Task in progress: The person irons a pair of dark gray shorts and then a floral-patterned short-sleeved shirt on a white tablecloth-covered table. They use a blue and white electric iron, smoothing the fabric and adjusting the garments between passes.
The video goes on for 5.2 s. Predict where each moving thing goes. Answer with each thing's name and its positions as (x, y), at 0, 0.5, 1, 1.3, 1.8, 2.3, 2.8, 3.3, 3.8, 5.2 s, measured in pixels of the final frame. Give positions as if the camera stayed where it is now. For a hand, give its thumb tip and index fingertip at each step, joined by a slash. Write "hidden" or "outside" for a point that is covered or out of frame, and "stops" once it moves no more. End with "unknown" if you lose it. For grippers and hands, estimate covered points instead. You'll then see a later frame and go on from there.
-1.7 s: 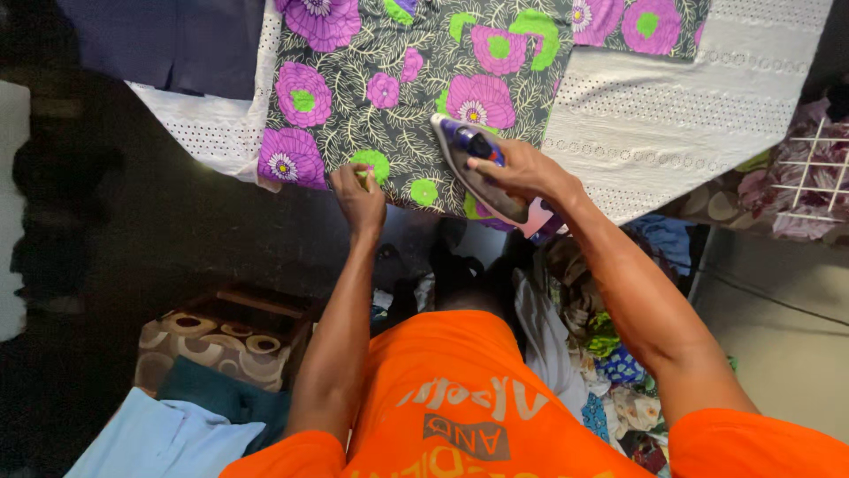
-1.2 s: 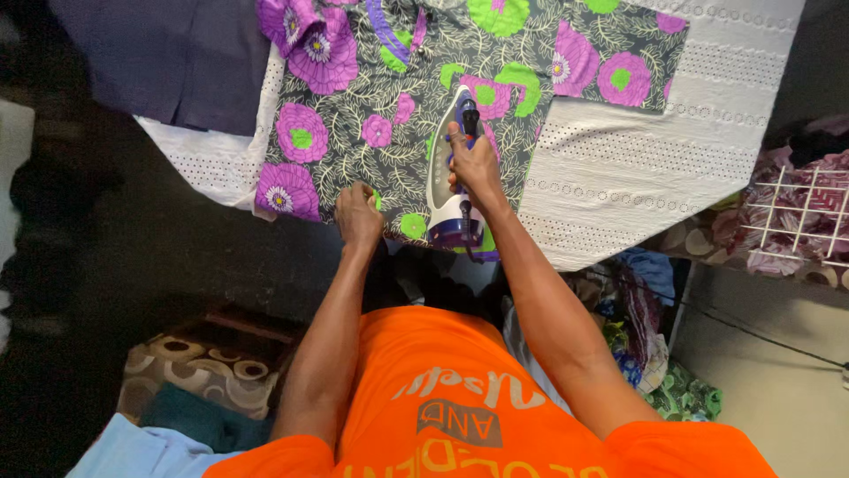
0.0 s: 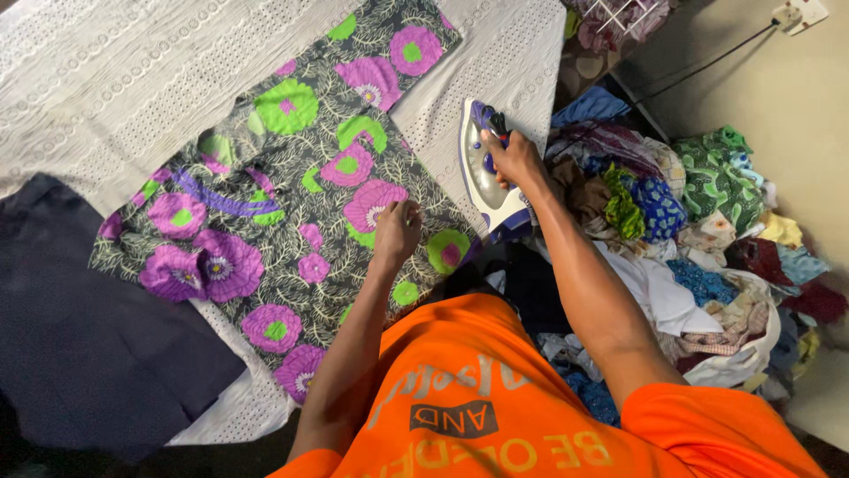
blue and white electric iron: (491, 166) (493, 61) outside outside outside stops
purple and green floral shirt: (305, 219) (305, 219) (305, 219) (305, 219) (305, 219) (305, 219) (351, 78) (340, 67) (353, 119) (415, 121)
left hand: (418, 216)/(415, 208) (446, 159)/(439, 151) (421, 78)/(417, 71) (435, 68)/(430, 60) (441, 63)/(433, 41) (401, 14)/outside (404, 11)/(390, 2) outside unknown
right hand: (482, 133)/(500, 153) (485, 70)/(492, 79) (500, 35)/(514, 8) (502, 47)/(513, 30) (457, 133)/(465, 134) (440, 152)/(455, 148) (444, 146)/(452, 151) (453, 122)/(458, 122) (472, 120)/(477, 123) (551, 121)/(559, 109)

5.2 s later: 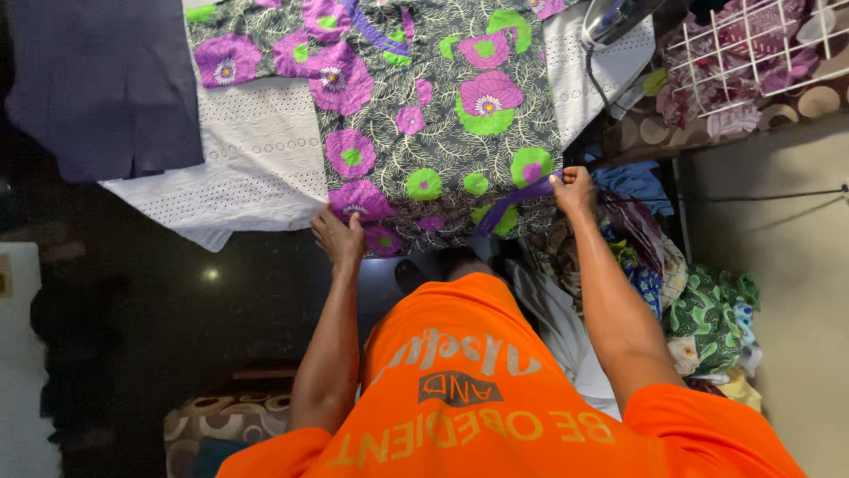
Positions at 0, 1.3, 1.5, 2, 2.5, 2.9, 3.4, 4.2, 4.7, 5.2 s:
blue and white electric iron: (616, 19) (594, 9) (510, 29) (374, 51) (325, 42) (295, 46) (238, 42) (215, 7) (238, 38) outside
purple and green floral shirt: (424, 90) (388, 102) stops
left hand: (357, 216)/(329, 208) (446, 170)/(434, 159) (404, 163)/(391, 155) (322, 92)/(320, 84) outside outside outside outside/(193, 4) stops
right hand: (550, 174)/(565, 168) (554, 64)/(557, 57) (507, 45)/(503, 41) (368, 29)/(376, 43) (318, 35)/(332, 53) (281, 36)/(298, 54) (222, 12)/(245, 39) outside/(223, 0) (222, 15)/(244, 37) outside

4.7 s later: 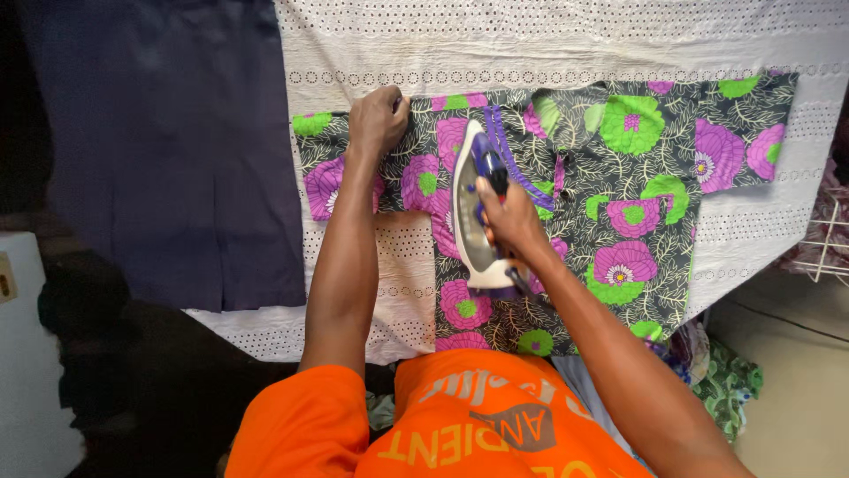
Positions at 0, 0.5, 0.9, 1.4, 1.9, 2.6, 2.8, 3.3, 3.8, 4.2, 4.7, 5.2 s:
blue and white electric iron: (488, 206) (466, 131) (526, 204) (519, 144) (512, 123) (511, 183) (505, 176) (501, 238) (521, 230) (500, 307) (507, 304) (496, 299)
left hand: (407, 100)/(396, 113) (409, 99)/(397, 109) (407, 100)/(397, 107) (443, 88)/(430, 87) (463, 84)/(452, 90) (450, 78)/(443, 77) (450, 74)/(441, 76) (444, 63)/(435, 59) (407, 145)/(400, 160) (441, 205)/(439, 208) (450, 200)/(443, 209) (448, 197)/(442, 210)
right hand: (478, 180)/(485, 195) (457, 88)/(463, 118) (528, 171)/(529, 193) (518, 101)/(515, 127) (514, 79)/(509, 105) (515, 145)/(505, 176) (508, 139)/(502, 166) (511, 208)/(505, 232) (526, 206)/(522, 215) (496, 293)/(496, 289) (496, 283)/(496, 287) (488, 280)/(491, 290)

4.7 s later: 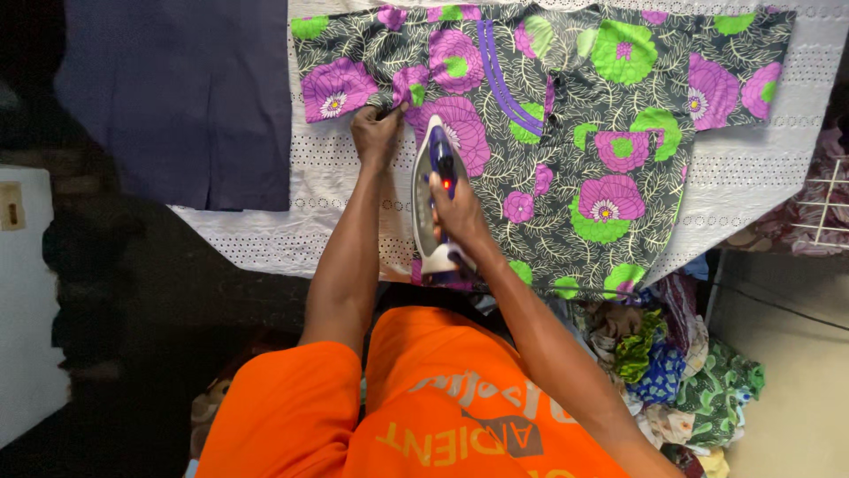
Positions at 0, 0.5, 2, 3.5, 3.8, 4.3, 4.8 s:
blue and white electric iron: (442, 199) (433, 195) (501, 139) (509, 234) (499, 251) (501, 250) (529, 278)
left hand: (404, 103)/(397, 114) (401, 98)/(396, 114) (456, 113)/(455, 80) (417, 221)/(418, 204) (421, 273)/(411, 272) (432, 285)/(427, 282) (430, 285)/(426, 283)
right hand: (431, 173)/(434, 183) (424, 171)/(430, 188) (509, 108)/(506, 135) (501, 205)/(502, 204) (484, 240)/(485, 215) (478, 260)/(495, 255) (515, 293)/(526, 281)

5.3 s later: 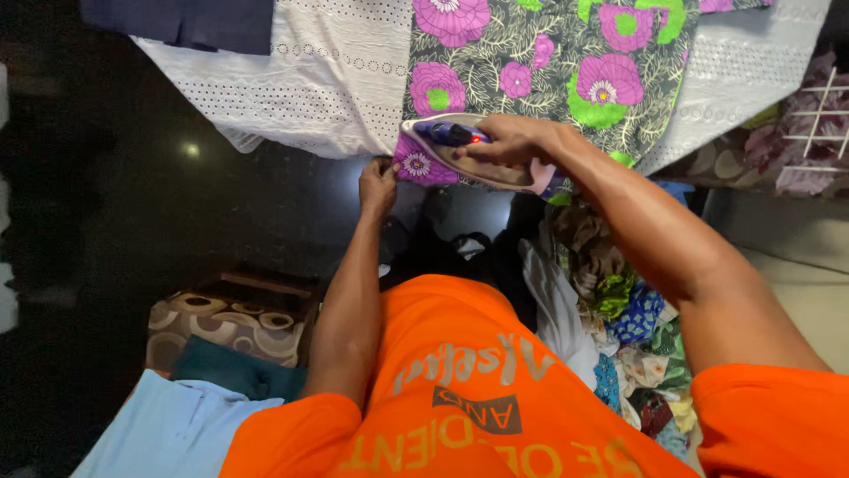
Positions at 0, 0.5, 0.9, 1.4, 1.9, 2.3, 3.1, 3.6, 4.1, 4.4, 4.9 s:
blue and white electric iron: (478, 150) (470, 148) (535, 100) (479, 63) outside outside outside outside outside outside outside
left hand: (399, 161)/(393, 160) (412, 160)/(405, 162) (411, 159)/(405, 161) (374, 113)/(370, 114) outside outside outside outside outside outside outside
right hand: (465, 155)/(482, 158) (451, 141)/(459, 132) (530, 50)/(535, 81) (454, 8)/(459, 33) outside outside outside outside outside outside outside

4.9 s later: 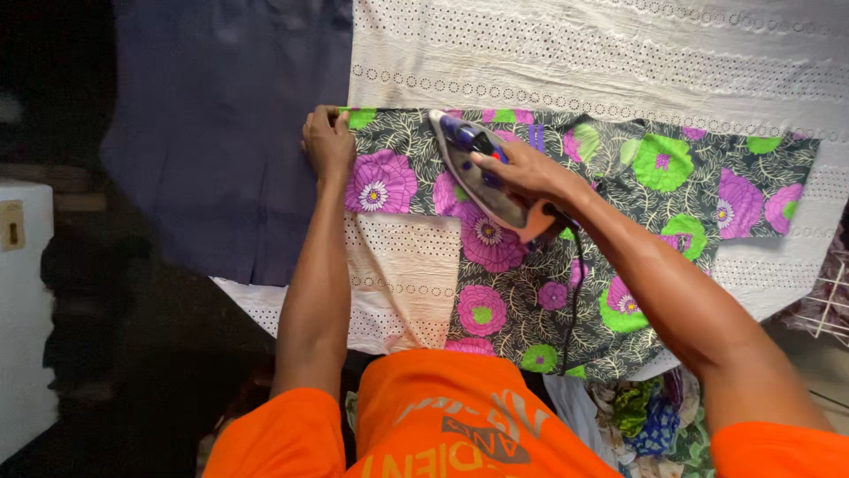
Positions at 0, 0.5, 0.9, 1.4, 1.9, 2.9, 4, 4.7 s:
blue and white electric iron: (491, 175) (444, 149) (497, 164) (493, 148) (432, 136) (419, 131) (416, 205) (373, 228)
left hand: (346, 115)/(339, 115) (373, 181)/(358, 182) (368, 192)/(361, 200) (367, 196)/(364, 208) (353, 186)/(351, 198) (353, 176)/(351, 187) (292, 222)/(296, 227) (279, 226)/(287, 230)
right hand: (474, 157)/(482, 161) (423, 139)/(453, 151) (483, 166)/(490, 166) (477, 157)/(483, 153) (421, 134)/(446, 137) (394, 122)/(438, 135) (389, 216)/(426, 211) (359, 241)/(382, 231)

